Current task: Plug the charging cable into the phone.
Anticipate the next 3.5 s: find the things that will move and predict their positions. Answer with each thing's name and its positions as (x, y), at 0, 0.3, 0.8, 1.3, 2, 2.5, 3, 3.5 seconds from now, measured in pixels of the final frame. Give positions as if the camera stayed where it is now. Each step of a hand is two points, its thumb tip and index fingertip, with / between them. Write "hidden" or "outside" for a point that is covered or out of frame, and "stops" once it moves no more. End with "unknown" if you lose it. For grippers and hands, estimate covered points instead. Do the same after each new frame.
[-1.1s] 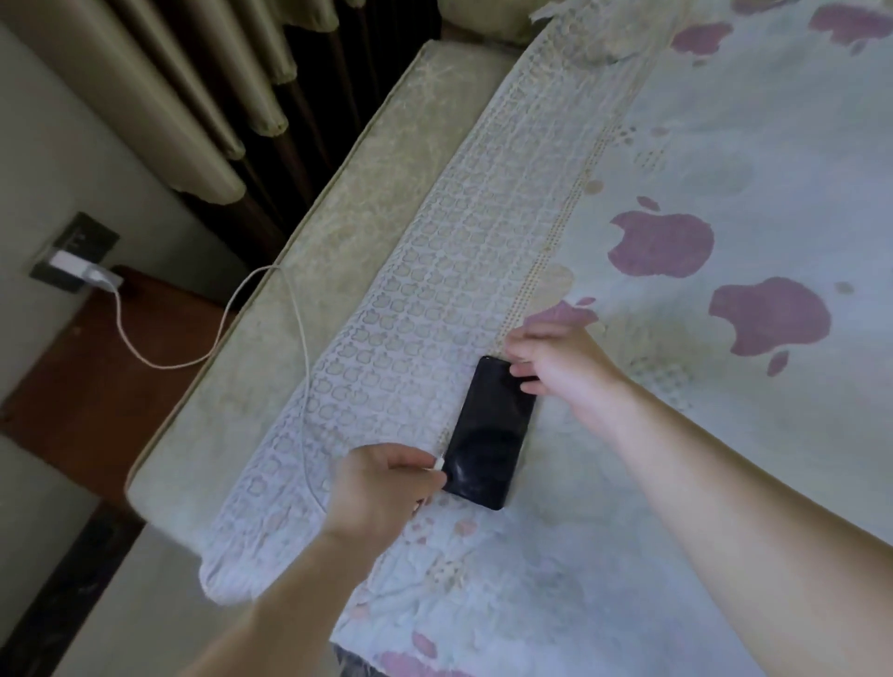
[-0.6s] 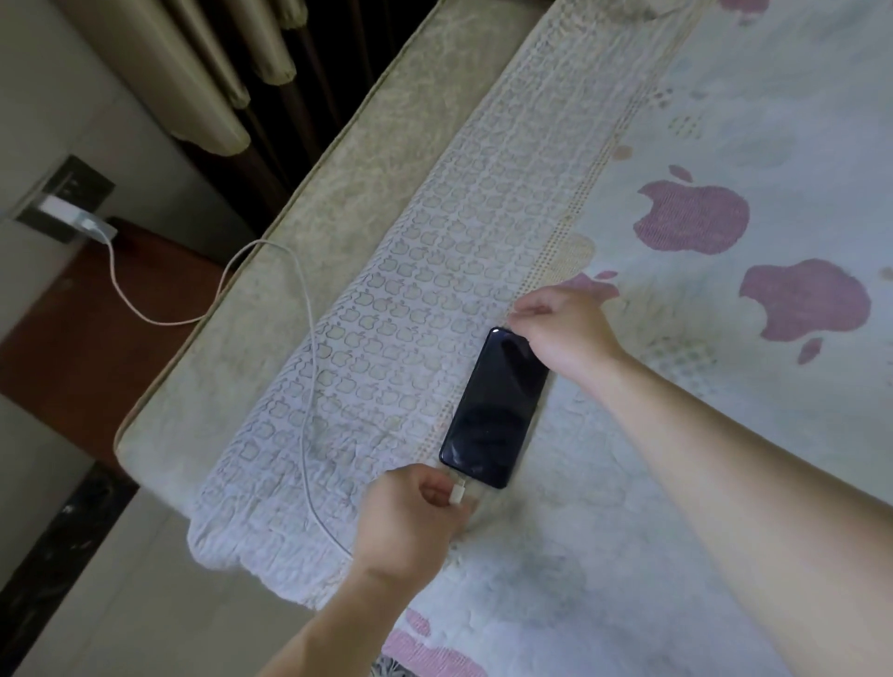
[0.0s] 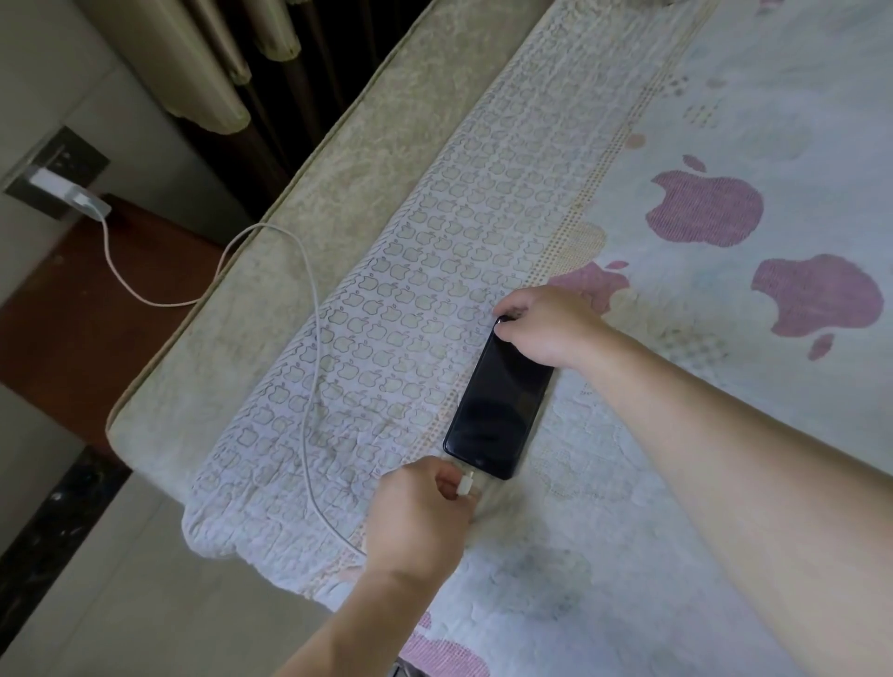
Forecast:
left hand: (471, 491)/(468, 494) (471, 488)/(470, 487) (466, 490)/(464, 495) (465, 488)/(457, 493) (465, 485)/(458, 485) (448, 481)/(445, 476) (449, 487)/(450, 482) (433, 492)/(451, 482)
right hand: (498, 323)/(489, 309) (498, 323)/(490, 309) (501, 326)/(490, 310) (511, 334)/(491, 310) (519, 341)/(496, 310) (520, 347)/(498, 309) (523, 345)/(500, 313) (536, 341)/(510, 318)

